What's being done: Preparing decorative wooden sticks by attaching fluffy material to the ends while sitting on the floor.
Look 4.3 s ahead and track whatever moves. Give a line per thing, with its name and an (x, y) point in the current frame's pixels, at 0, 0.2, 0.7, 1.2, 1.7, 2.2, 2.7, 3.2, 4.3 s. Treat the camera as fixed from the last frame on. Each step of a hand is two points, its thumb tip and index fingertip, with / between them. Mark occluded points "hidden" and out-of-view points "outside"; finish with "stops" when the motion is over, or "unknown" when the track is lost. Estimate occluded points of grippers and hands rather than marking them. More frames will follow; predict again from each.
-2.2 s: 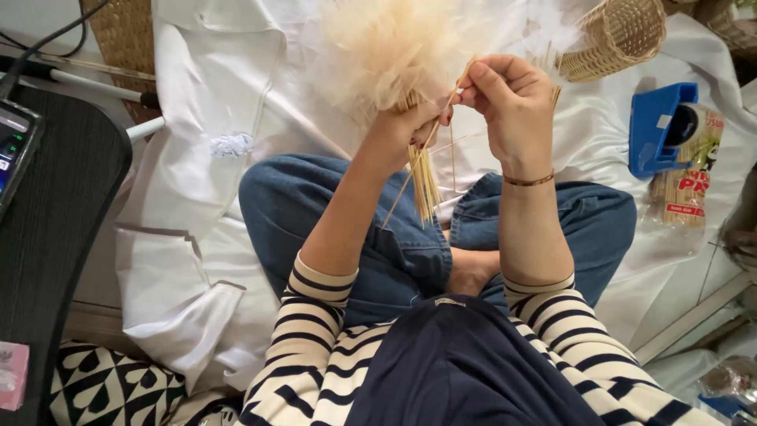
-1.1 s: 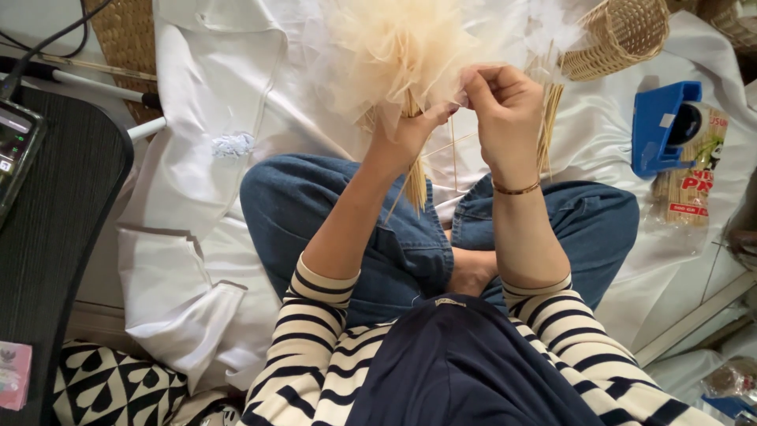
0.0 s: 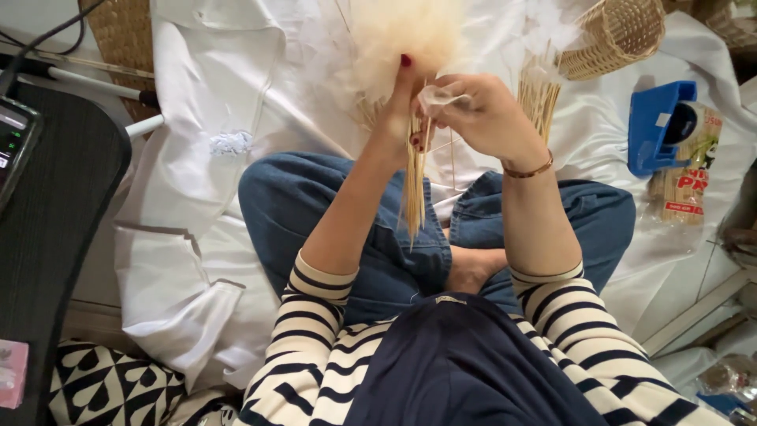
bunch of peach tulle-tipped sticks: (412, 89) (416, 87) (414, 85) (394, 87) (375, 75) (390, 76) (400, 82) (398, 82) (405, 77)
wooden skewer: (426, 136) (433, 119) (428, 131) hidden hidden hidden hidden hidden hidden
wooden skewer: (452, 144) (452, 144) (452, 144) (452, 144) (464, 110) (442, 132) (429, 139) (420, 129) (440, 107)
left hand: (408, 59)/(434, 106) (428, 76)/(457, 83) (461, 113)/(440, 83) (422, 92)/(412, 117) (414, 64)/(411, 74) (441, 77)/(442, 77) (443, 88)/(448, 92) (445, 89)/(444, 93) (446, 92)/(450, 99)
right hand: (425, 101)/(422, 113) (445, 69)/(442, 85) (439, 58)/(439, 80) unknown

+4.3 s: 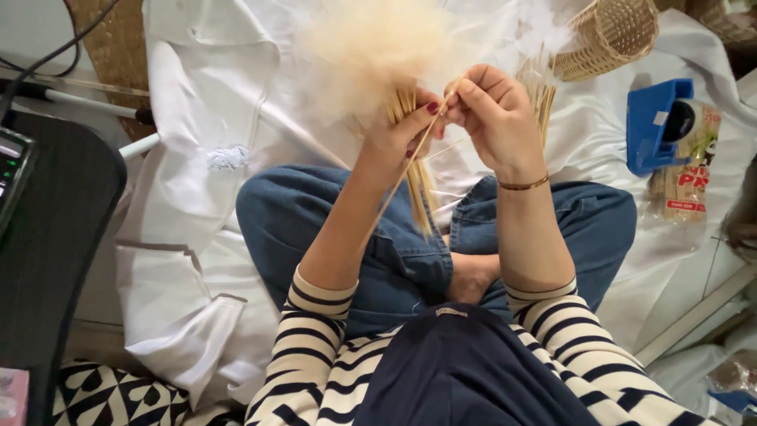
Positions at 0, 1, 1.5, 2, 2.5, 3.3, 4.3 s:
wooden skewer: (414, 156) (397, 175) (404, 174) (399, 178) (398, 181) (398, 168) (432, 130)
left hand: (437, 105)/(442, 112) (431, 102)/(436, 115) (432, 100)/(434, 105) (431, 98)/(430, 107) (429, 97)/(434, 114) (446, 118)/(430, 119) (449, 111)/(439, 124)
right hand: (459, 82)/(458, 98) (455, 98)/(453, 101) (437, 105)/(447, 98) (442, 93)/(441, 99) (448, 95)/(442, 103) (445, 101)/(442, 106) (453, 91)/(453, 107)

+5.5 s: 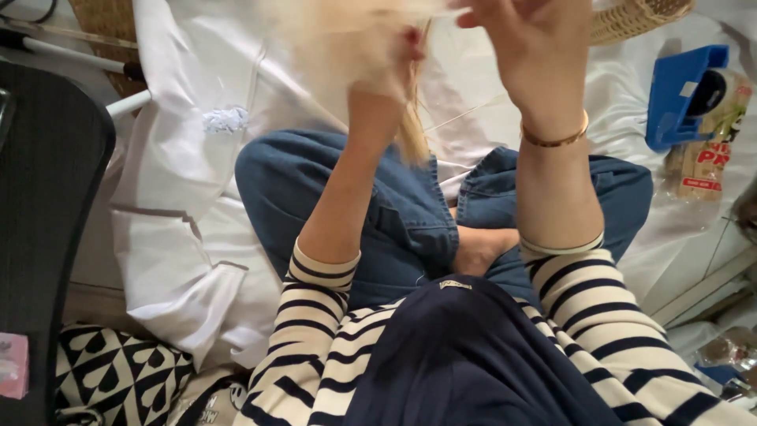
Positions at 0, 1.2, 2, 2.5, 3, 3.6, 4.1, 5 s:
bunch of peach tulle-tipped sticks: (367, 50) (298, 53) (319, 49) (339, 36) (361, 43) (391, 48) (396, 46) (389, 43)
wooden skewer: hidden hidden (442, 51) (430, 105) (454, 68) (447, 89) (479, 111) (478, 109)
left hand: (416, 65)/(413, 42) (312, 12)/(319, 63) (356, 54)/(341, 67) (383, 65)/(366, 63) (403, 21)/(415, 39) (433, 48)/(435, 68) (440, 49)/(441, 71) (435, 41)/(433, 57)
right hand: outside (407, 72)/(405, 80) (441, 54)/(431, 48) (432, 113)/(422, 115) (460, 90)/(457, 96) (441, 83)/(436, 61) (467, 14)/(462, 27) (492, 21)/(483, 34)

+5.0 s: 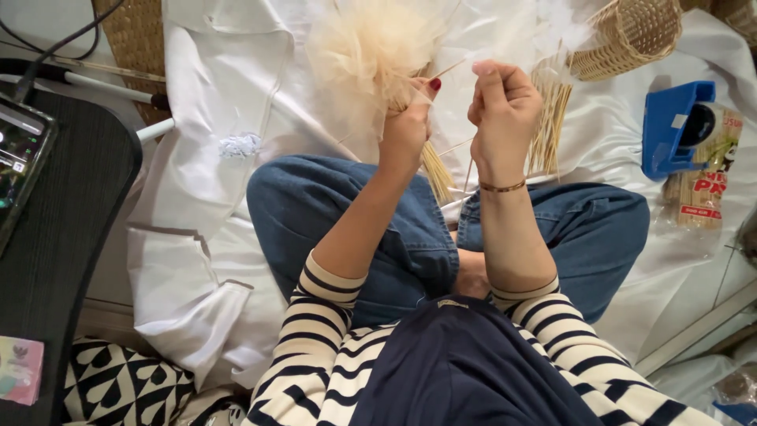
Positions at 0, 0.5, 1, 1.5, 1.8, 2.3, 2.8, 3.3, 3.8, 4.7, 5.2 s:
bunch of peach tulle-tipped sticks: (393, 80) (405, 77) (405, 74) (389, 78) (390, 76) (403, 77) (402, 78) (404, 79) (404, 81) (379, 72) (381, 71)
wooden skewer: (475, 140) (487, 140) (488, 143) (488, 152) (485, 152) (490, 157) (490, 157) (486, 117) (486, 118) (510, 142) (483, 145)
wooden skewer: hidden hidden hidden hidden (465, 101) (475, 140) (472, 169) (469, 195) (469, 196) (473, 151) (469, 151)
left hand: (435, 79)/(433, 93) (455, 90)/(412, 129) (450, 98)/(456, 90) (446, 91)/(443, 87) (451, 112)/(440, 104) (443, 118)/(445, 101) (441, 83)/(446, 107) (445, 86)/(443, 106) (445, 85)/(445, 99) (412, 107)/(405, 84) (414, 103)/(434, 65)
right hand: (486, 62)/(478, 73) (470, 81)/(486, 100) (464, 81)/(466, 94) (466, 78)/(469, 96) (468, 79)/(473, 98) (471, 86)/(469, 99) (478, 104)/(467, 95) (460, 99)/(468, 104) (462, 99)/(473, 105) (506, 78)/(529, 40) (452, 121)/(489, 58)

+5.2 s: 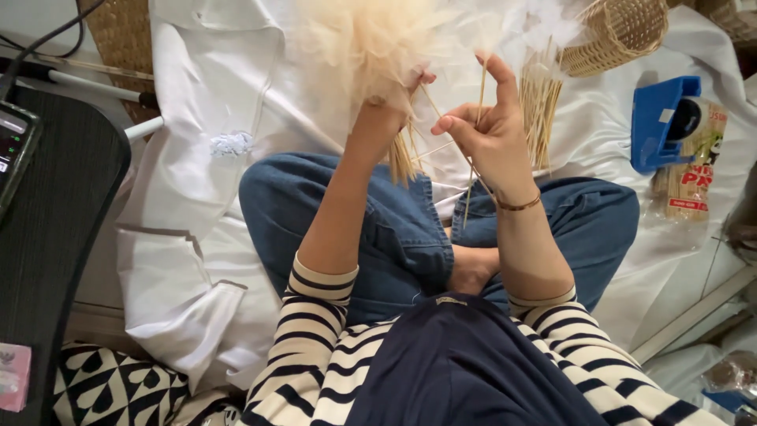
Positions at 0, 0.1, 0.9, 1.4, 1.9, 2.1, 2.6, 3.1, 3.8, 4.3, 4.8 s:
bunch of peach tulle-tipped sticks: (373, 69) (372, 69) (380, 77) (383, 78) (382, 78) (382, 77) (383, 75) (375, 72) (404, 77) (397, 74) (409, 81)
wooden skewer: (475, 142) (475, 143) (484, 143) (488, 135) (483, 141) (482, 140) (472, 147) (451, 118) (468, 101) (461, 91) (466, 109)
wooden skewer: (461, 148) (459, 148) (471, 146) (471, 135) (463, 122) (461, 121) (451, 122) (445, 91) (464, 81) hidden hidden
left hand: (406, 100)/(426, 62) (424, 80)/(433, 68) (425, 79)/(423, 86) (434, 79)/(430, 84) (429, 74)/(430, 86) (431, 73)/(430, 81) (428, 77)/(436, 81) (424, 74)/(409, 85) (448, 103)/(437, 99) (441, 88)/(443, 110) (448, 106)/(453, 131)
right hand: (444, 118)/(480, 55) (444, 120)/(475, 59) (457, 113)/(504, 56) (453, 105)/(508, 57) (447, 103)/(503, 56) (446, 104)/(500, 57) (440, 115)/(480, 57) (432, 91)/(487, 37) (460, 69)/(517, 33) (457, 74)/(502, 20) (460, 94)/(492, 26)

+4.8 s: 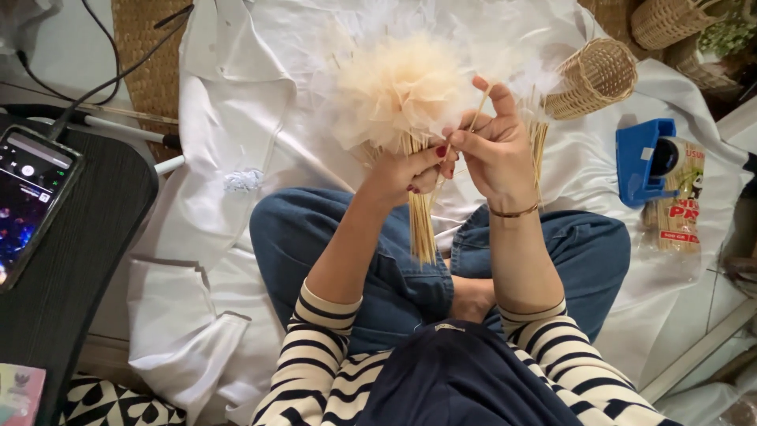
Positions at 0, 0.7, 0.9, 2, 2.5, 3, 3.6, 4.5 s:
bunch of peach tulle-tipped sticks: (408, 124) (415, 128) (410, 124) (417, 125) (393, 119) (395, 120) (416, 129) (421, 125)
wooden skewer: (459, 148) (525, 146) (523, 150) (489, 151) (486, 172) (474, 173) (461, 173) hidden
left hand: (443, 145)/(448, 167) (452, 158)/(448, 173) (444, 148)/(445, 158) (452, 149)/(451, 159) (430, 127)/(427, 129) (423, 135)/(428, 127) (459, 146)/(462, 139) (452, 145)/(455, 164)
right hand: (453, 135)/(479, 79) (544, 106)/(579, 66) (554, 111)/(604, 76) (464, 124)/(526, 82) (444, 176)/(497, 120) (527, 125)/(581, 91) (472, 142)/(490, 104) (493, 114)/(494, 115)

